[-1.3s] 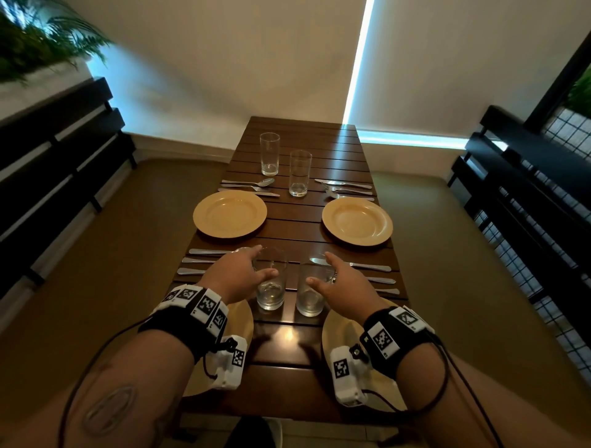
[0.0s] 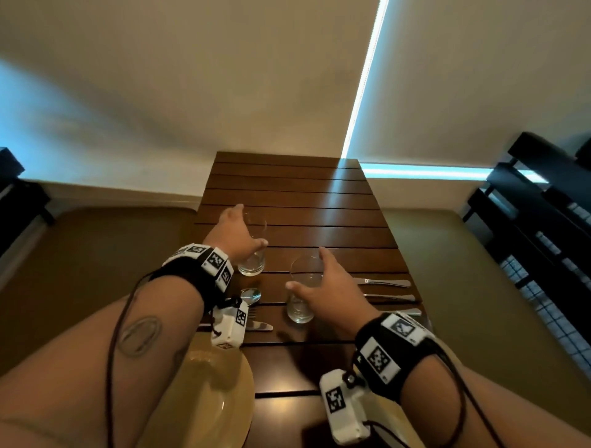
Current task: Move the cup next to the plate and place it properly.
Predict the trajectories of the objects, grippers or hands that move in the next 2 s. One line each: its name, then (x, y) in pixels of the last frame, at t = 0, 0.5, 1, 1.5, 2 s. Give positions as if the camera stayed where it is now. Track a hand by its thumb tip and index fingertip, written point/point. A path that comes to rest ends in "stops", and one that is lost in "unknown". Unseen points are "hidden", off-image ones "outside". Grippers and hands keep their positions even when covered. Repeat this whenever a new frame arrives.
clear drinking glass: (252, 246) (269, 271) outside outside outside
clear drinking glass: (304, 289) (308, 320) outside outside outside
left hand: (268, 243)/(241, 204) (278, 270)/(262, 225) (303, 445)/(294, 360) outside/(286, 373) outside/(280, 387)
right hand: (287, 282)/(322, 245) (299, 312)/(323, 272) outside/(348, 394) outside/(350, 410) outside/(353, 411)

